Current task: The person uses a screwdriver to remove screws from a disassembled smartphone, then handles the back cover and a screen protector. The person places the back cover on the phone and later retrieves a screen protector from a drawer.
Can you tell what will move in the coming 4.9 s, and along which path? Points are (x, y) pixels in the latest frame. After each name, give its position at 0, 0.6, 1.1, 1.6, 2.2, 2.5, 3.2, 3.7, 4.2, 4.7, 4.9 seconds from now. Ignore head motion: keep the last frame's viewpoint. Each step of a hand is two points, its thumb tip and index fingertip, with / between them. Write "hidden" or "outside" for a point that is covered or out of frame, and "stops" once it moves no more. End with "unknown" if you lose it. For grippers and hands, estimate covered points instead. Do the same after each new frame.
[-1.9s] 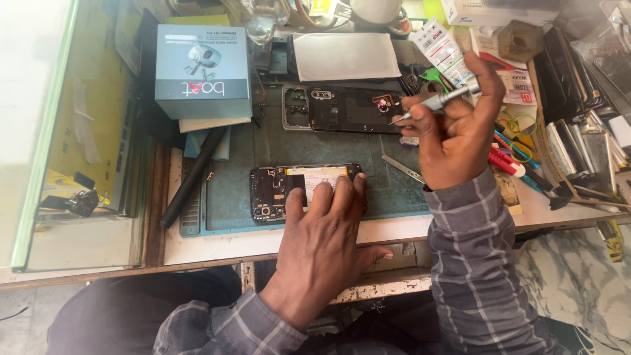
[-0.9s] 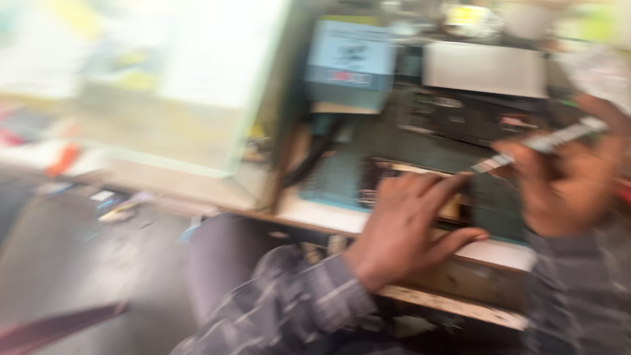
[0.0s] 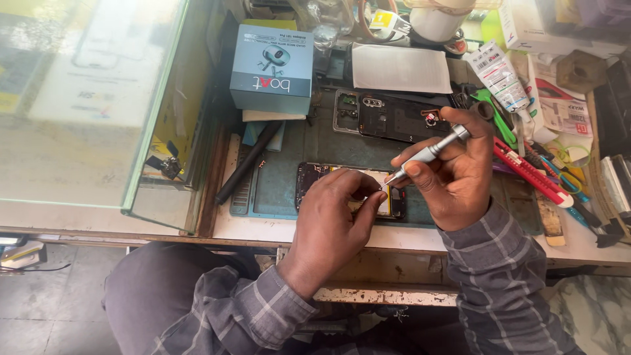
silver precision screwdriver: (427, 155) (431, 159) (430, 163) (433, 163) (431, 166) (433, 166) (429, 166) (427, 167) (427, 166) (441, 155) (443, 157)
left hand: (382, 196)/(372, 192) (379, 194)/(377, 192) (375, 185)/(372, 188) (374, 184)/(371, 189) (372, 185)/(374, 190) (377, 190)/(370, 192) (381, 207)/(381, 201) (380, 205)/(380, 197) (382, 204)/(379, 198) (387, 207)/(382, 188) (405, 249)/(401, 212)
right hand: (413, 167)/(446, 111) (416, 173)/(452, 116) (416, 181)/(453, 131) (417, 177)/(455, 128) (413, 182)/(452, 129) (418, 183)/(457, 127) (412, 187)/(453, 128) (411, 190)/(450, 126) (410, 191)/(448, 124) (418, 174)/(475, 114) (423, 168)/(467, 118)

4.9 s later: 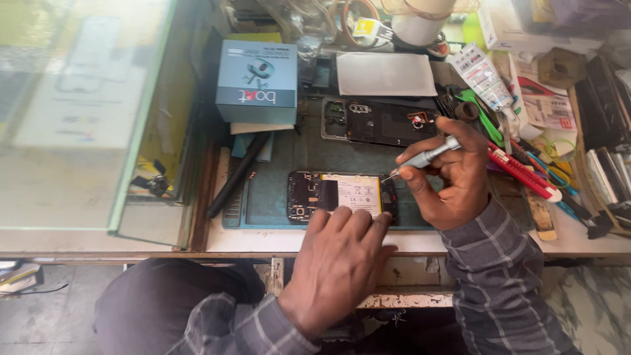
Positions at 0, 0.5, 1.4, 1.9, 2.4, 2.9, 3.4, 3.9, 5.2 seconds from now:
silver precision screwdriver: (423, 159) (407, 167) (398, 173) (404, 168) (405, 167) (408, 166) (401, 169) (454, 140) (432, 202)
left hand: (392, 251)/(386, 215) (379, 247)/(381, 199) (380, 251)/(378, 199) (385, 258)/(379, 202) (388, 259)/(378, 202) (392, 263)/(382, 203) (390, 258)/(381, 198) (393, 263)/(380, 198) (376, 239)/(351, 151)
right hand: (405, 171)/(443, 121) (391, 180)/(407, 138) (391, 190)/(393, 157) (397, 181)/(406, 135) (387, 180)/(405, 139) (394, 175)/(404, 133) (391, 181)/(394, 139) (449, 152)/(473, 103) (407, 226)/(418, 183)

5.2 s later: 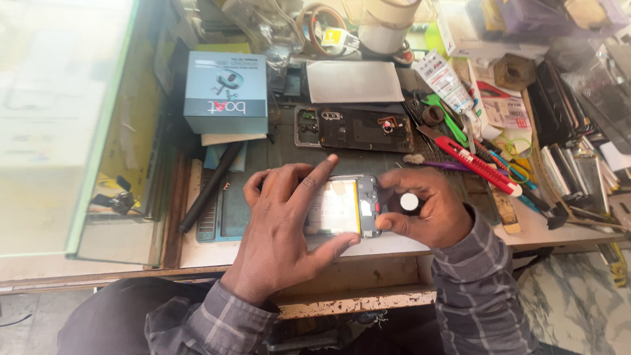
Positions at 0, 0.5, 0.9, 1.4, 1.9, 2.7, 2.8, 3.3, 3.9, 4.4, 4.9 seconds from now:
silver precision screwdriver: (408, 202) (404, 205) (401, 201) (421, 144) (452, 139) (407, 148) (407, 148) (404, 178) (393, 183) stops
opened smartphone with exposed battery: (321, 204) (313, 214) (314, 213) (321, 201) (319, 201) (317, 202) stops
left hand: (357, 241)/(328, 157) (347, 259)/(326, 180) (360, 268)/(327, 171) (355, 233)/(325, 165) (347, 227)/(323, 164) (346, 223)/(323, 169) (345, 222)/(322, 169) (343, 222)/(322, 170) (344, 220)/(323, 171) (344, 220)/(322, 172) (341, 222)/(339, 182)
right hand: (386, 226)/(394, 185) (379, 245)/(373, 197) (378, 243)/(374, 197) (403, 151)/(404, 154) (469, 126)/(440, 131) (397, 146)/(395, 140) (399, 144)/(398, 137) (406, 169)/(401, 171) (388, 179)/(389, 180) (391, 179)/(393, 175) (397, 184)/(397, 172)

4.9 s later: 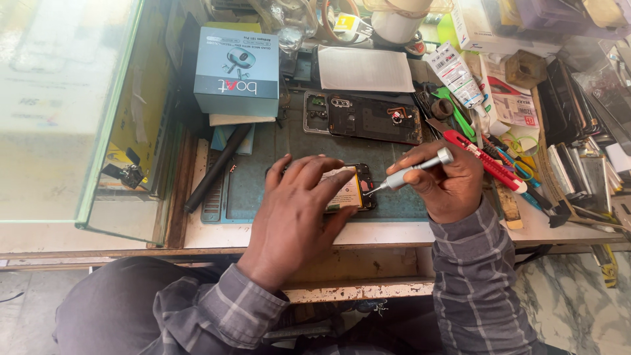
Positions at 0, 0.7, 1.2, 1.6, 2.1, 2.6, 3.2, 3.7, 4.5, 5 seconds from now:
silver precision screwdriver: (407, 175) (397, 181) (393, 182) (397, 179) (392, 172) (407, 164) (405, 169) (400, 171) stops
left hand: (349, 211)/(349, 171) (345, 208)/(344, 200) (344, 206)/(344, 200) (343, 203)/(343, 200) (342, 201)/(343, 195) (351, 213)/(337, 171) stops
right hand: (409, 176)/(408, 164) (397, 191)/(394, 174) (392, 193)/(393, 168) (397, 191)/(398, 169) (393, 183)/(408, 140) (392, 173)/(410, 130) (388, 176)/(403, 138) (404, 183)/(407, 139) (392, 178)/(398, 139) (395, 185)/(402, 141)

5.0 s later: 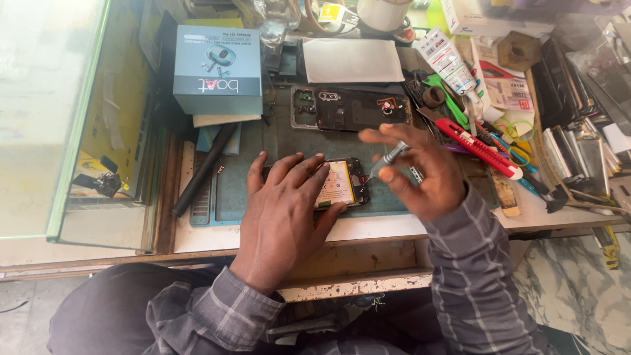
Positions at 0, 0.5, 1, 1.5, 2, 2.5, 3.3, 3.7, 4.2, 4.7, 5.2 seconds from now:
silver precision screwdriver: (388, 159) (393, 157) (390, 160) (384, 175) (382, 178) (386, 181) (381, 178) (383, 176) (401, 161) (393, 160) (394, 160)
right hand: (385, 175)/(390, 130) (376, 173)/(389, 127) (376, 173)/(392, 125) (366, 192)/(374, 142) (365, 194)/(374, 149) (370, 198)/(381, 156) (372, 192)/(374, 145) (368, 198)/(376, 149) (385, 170)/(408, 118) (377, 169)/(397, 123) (377, 170)/(400, 121)

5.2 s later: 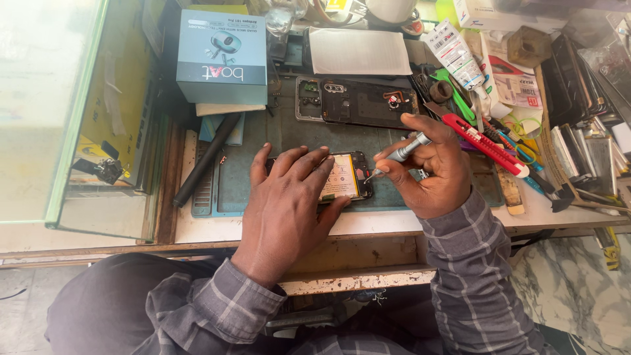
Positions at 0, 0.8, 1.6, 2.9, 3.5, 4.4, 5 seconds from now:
silver precision screwdriver: (399, 155) (392, 163) (390, 164) (403, 148) (396, 149) (394, 146) (393, 143)
left hand: (345, 200)/(330, 160) (345, 201)/(340, 191) (338, 200)/(342, 191) (334, 198)/(334, 187) stops
right hand: (382, 165)/(407, 115) (379, 178)/(405, 131) (377, 180)/(401, 133) (387, 158)/(415, 115) (380, 158)/(402, 120) (394, 152)/(405, 110) (380, 154)/(394, 107)

